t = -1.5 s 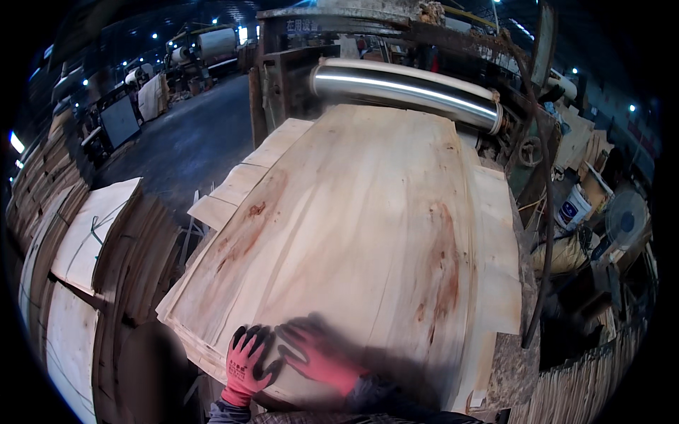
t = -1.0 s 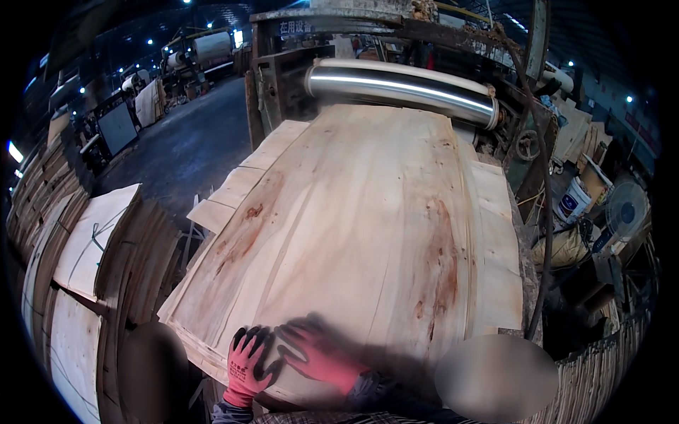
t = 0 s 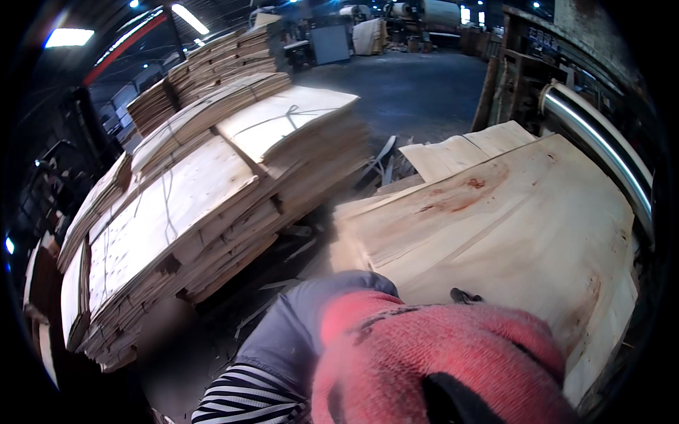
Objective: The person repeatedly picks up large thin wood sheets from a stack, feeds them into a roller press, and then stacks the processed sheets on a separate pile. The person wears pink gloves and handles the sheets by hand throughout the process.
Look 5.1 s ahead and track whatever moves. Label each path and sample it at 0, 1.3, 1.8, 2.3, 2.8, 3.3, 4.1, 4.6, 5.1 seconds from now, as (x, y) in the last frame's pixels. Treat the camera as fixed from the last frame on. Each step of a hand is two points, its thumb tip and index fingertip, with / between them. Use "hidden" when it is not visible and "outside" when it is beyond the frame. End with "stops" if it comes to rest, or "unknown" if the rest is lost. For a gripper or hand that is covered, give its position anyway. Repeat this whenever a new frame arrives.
left hand: outside outside/(534, 415) outside unknown
right hand: (455, 317)/(463, 296) (451, 307)/(452, 291) (448, 308)/(449, 290) (447, 307)/(448, 290) (450, 307)/(453, 287) (454, 320)/(459, 302) (438, 322)/(448, 299) stops

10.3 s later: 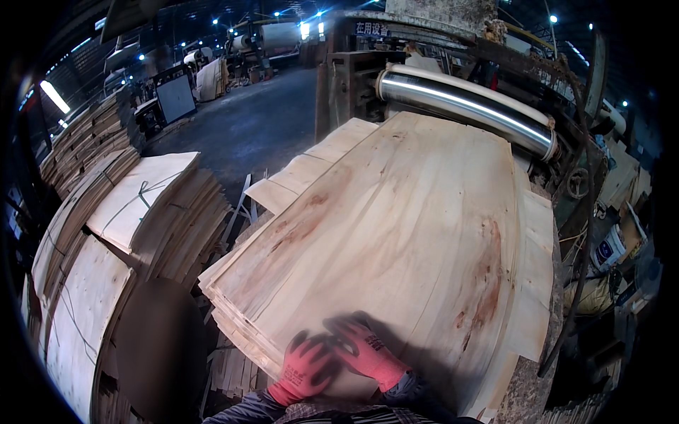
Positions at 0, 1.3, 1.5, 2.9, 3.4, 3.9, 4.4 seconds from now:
thin wood sheet with red-brown knots: (408, 225) (408, 225) (408, 225) (408, 225) (408, 225) (415, 236) (421, 229)
left hand: (330, 378)/(333, 355) (329, 379)/(333, 356) (329, 378)/(333, 356) (332, 378)/(337, 353) (319, 385)/(323, 358) (231, 279)/(231, 264) (218, 253)/(224, 254)

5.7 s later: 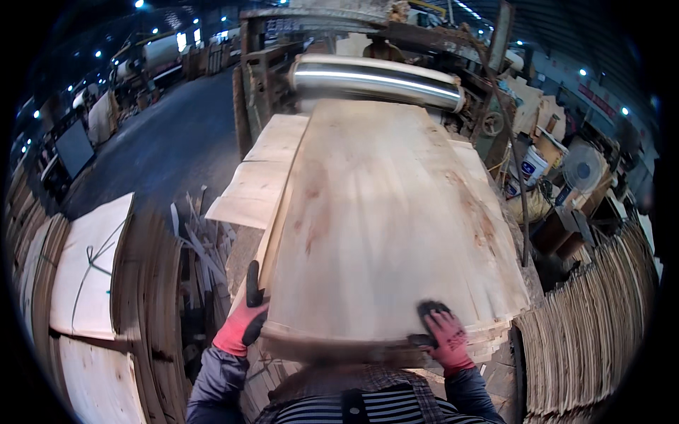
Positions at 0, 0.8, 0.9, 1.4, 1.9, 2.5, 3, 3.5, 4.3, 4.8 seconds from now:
thin wood sheet with red-brown knots: (382, 196) (383, 200) (377, 198) (373, 187) stops
left hand: (276, 303)/(265, 271) (266, 318)/(262, 300) (260, 304)/(259, 287) (255, 289)/(259, 277) (252, 290)/(257, 279) (250, 285)/(257, 276) (254, 285)/(258, 275) stops
right hand: (421, 348)/(426, 315) (428, 335)/(434, 305) (421, 333)/(428, 302) (391, 312)/(397, 282) stops

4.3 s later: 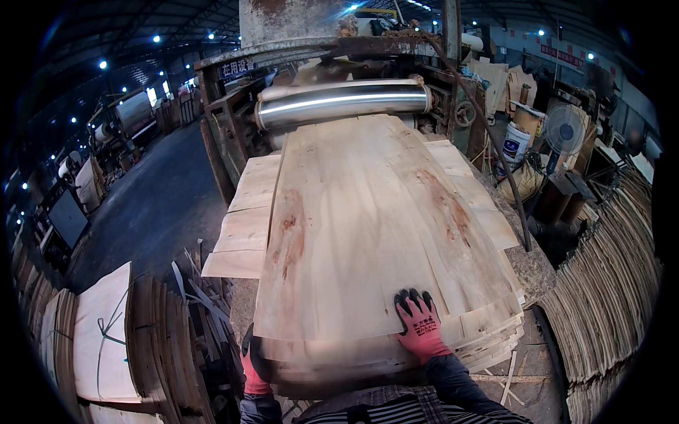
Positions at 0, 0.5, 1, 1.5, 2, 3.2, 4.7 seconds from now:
thin wood sheet with red-brown knots: (359, 210) (358, 210) (358, 210) (357, 210) (358, 210) (348, 186) hidden
thin wood sheet with reddish streaks: hidden hidden hidden hidden hidden (351, 308) (343, 168)

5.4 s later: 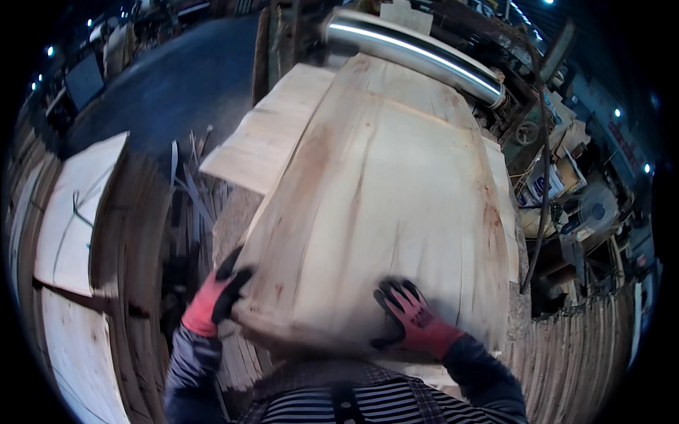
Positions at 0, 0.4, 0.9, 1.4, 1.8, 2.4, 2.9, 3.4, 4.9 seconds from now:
thin pale wood sheet with split: (382, 201) (308, 230) (372, 142) (373, 104) (373, 104) hidden hidden hidden hidden
thin wood sheet with orange streak: hidden hidden (351, 213) (351, 213) (351, 213) (336, 207) (333, 187) (346, 177) (352, 75)
left hand: (243, 280)/(246, 260) (209, 267)/(220, 237) (256, 305)/(252, 272) (231, 292)/(230, 270) (237, 284)/(237, 266) (235, 282)/(243, 264) (241, 280)/(242, 247) (254, 275)/(255, 240) (320, 329)/(331, 299)
right hand: (380, 339)/(380, 291) (469, 355)/(478, 333) (450, 270)/(457, 237) (400, 200)/(410, 170) (385, 332)/(392, 293) (384, 353)/(392, 310) (400, 348)/(414, 308) (384, 353)/(400, 310) (448, 355)/(468, 333)

